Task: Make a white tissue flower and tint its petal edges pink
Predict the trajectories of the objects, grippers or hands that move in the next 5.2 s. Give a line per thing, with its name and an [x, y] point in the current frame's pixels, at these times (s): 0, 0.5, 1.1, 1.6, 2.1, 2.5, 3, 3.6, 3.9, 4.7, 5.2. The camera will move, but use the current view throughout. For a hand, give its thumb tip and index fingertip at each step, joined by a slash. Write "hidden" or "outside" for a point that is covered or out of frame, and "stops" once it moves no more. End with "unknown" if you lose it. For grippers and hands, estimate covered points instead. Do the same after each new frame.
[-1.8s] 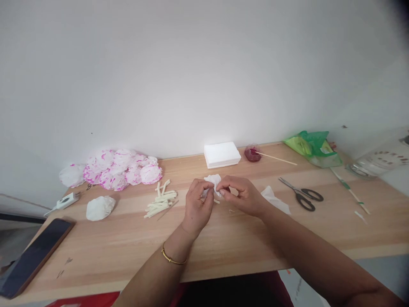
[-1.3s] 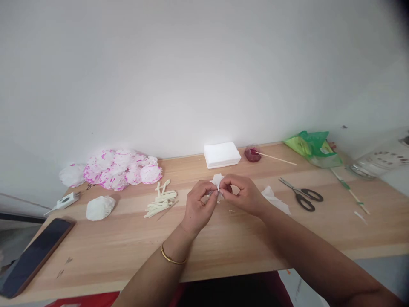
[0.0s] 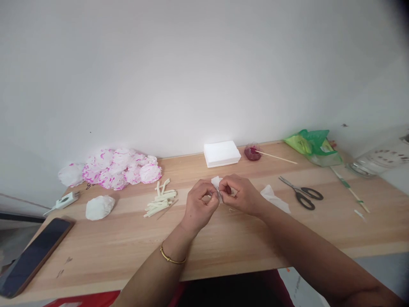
left hand: [216, 194]/[218, 197] [215, 193]/[219, 195] [215, 193]/[217, 195] [215, 188]/[212, 189] [214, 185]/[207, 186] [214, 186]/[209, 186] [210, 185]/[208, 181] [211, 185]/[204, 184] [211, 190]/[209, 190] [210, 194]/[217, 191] [208, 191]/[213, 190]
right hand: [223, 193]/[224, 195] [223, 193]/[224, 195] [225, 191]/[225, 193] [226, 180]/[224, 184] [222, 187]/[223, 188] [217, 194]/[216, 187] [219, 191]/[218, 188] [228, 187]/[229, 189] [223, 186]/[224, 186] stops

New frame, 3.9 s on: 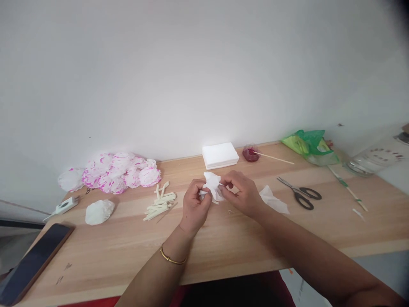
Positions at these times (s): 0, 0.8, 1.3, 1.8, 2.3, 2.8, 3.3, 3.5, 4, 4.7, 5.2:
right hand: [222, 188]/[223, 187] [224, 184]/[222, 187] [222, 186]/[223, 186] [228, 182]/[226, 182] [221, 194]/[221, 196] [223, 182]/[223, 182] [223, 184]/[224, 180] [223, 187]/[221, 188] [225, 182]/[224, 182] [227, 179]/[225, 173] [221, 185]/[220, 178]

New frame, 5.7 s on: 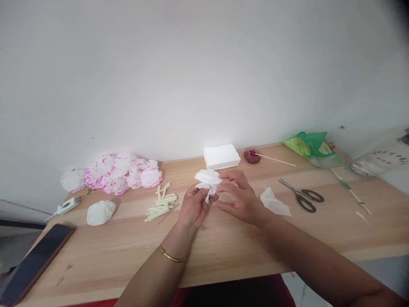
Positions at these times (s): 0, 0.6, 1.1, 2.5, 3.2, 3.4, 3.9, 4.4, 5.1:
white tissue flower: [208, 182] [210, 180] [213, 183] [214, 186] [211, 185] [211, 185] [217, 180] [215, 181] [215, 183]
left hand: [211, 188]/[208, 185] [211, 188]/[207, 188] [214, 192]/[211, 194] [211, 189]/[209, 182] [209, 187]/[209, 185] [209, 187]/[210, 186] [209, 185]/[208, 190] [214, 189]/[215, 190] [214, 191]/[215, 193]
right hand: [218, 199]/[219, 191] [225, 185]/[226, 184] [223, 189]/[222, 188] [232, 172]/[229, 175] [222, 197]/[221, 190] [217, 199]/[217, 191] [223, 184]/[225, 185] [220, 191]/[219, 193] [220, 192]/[219, 192]

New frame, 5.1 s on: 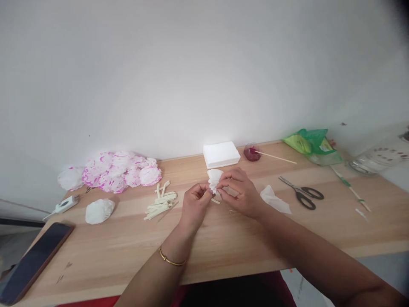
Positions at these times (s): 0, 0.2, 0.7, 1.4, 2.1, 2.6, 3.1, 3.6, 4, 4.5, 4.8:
white tissue flower: [215, 181] [215, 182] [215, 184] [215, 185] [217, 186] stops
left hand: [214, 189]/[215, 191] [214, 191]/[215, 194] [216, 193]/[215, 197] [217, 195]/[217, 198] [220, 195]/[217, 198] [219, 194]/[217, 198] [220, 196]/[218, 198] [217, 195]/[215, 197] [218, 195]/[217, 198] [213, 190]/[211, 193] [208, 186]/[207, 189]
right hand: [220, 190]/[218, 190] [218, 191]/[219, 191] [221, 192]/[222, 194] [221, 192]/[221, 194] [221, 193]/[221, 194] [220, 192]/[221, 197] [221, 194]/[222, 199] [223, 193]/[224, 197] [221, 194]/[224, 195] [226, 186]/[228, 190] [228, 182]/[230, 186]

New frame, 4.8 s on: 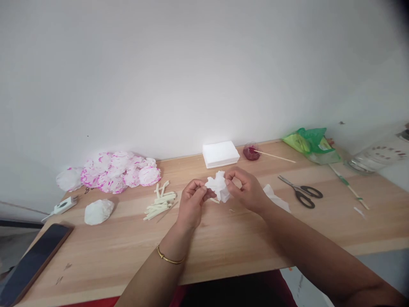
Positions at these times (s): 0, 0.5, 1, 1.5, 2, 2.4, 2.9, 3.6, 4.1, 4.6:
left hand: [207, 185]/[207, 189] [217, 190]/[213, 191] [212, 189]/[211, 190] [212, 186]/[209, 184] [218, 191]/[213, 183] [214, 188]/[209, 182] [219, 190]/[214, 183] [217, 189]/[214, 185] [213, 187]/[213, 187] [213, 186]/[212, 190]
right hand: [228, 181]/[229, 185] [224, 183]/[225, 185] [216, 195]/[216, 175] [223, 185]/[217, 176] [224, 183]/[220, 174] [222, 187]/[216, 174] [220, 190]/[214, 178] [222, 191]/[214, 178] [218, 192]/[215, 176] [221, 182]/[220, 174]

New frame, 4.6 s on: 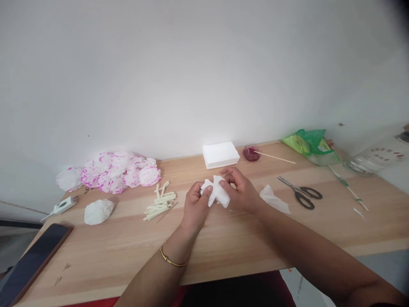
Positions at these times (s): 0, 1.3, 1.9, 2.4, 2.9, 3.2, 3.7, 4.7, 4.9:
left hand: [213, 186]/[212, 190] [209, 184]/[208, 186] [216, 193]/[217, 187] [217, 192]/[213, 186] [217, 193]/[214, 192] [213, 190]/[211, 189] [211, 188]/[207, 187] [215, 194]/[218, 193] [214, 193]/[217, 194]
right hand: [222, 183]/[220, 174] [221, 188]/[217, 175] [221, 187]/[218, 176] [221, 187]/[218, 176] [222, 185]/[219, 175] [223, 185]/[219, 175] [220, 194]/[214, 179] stops

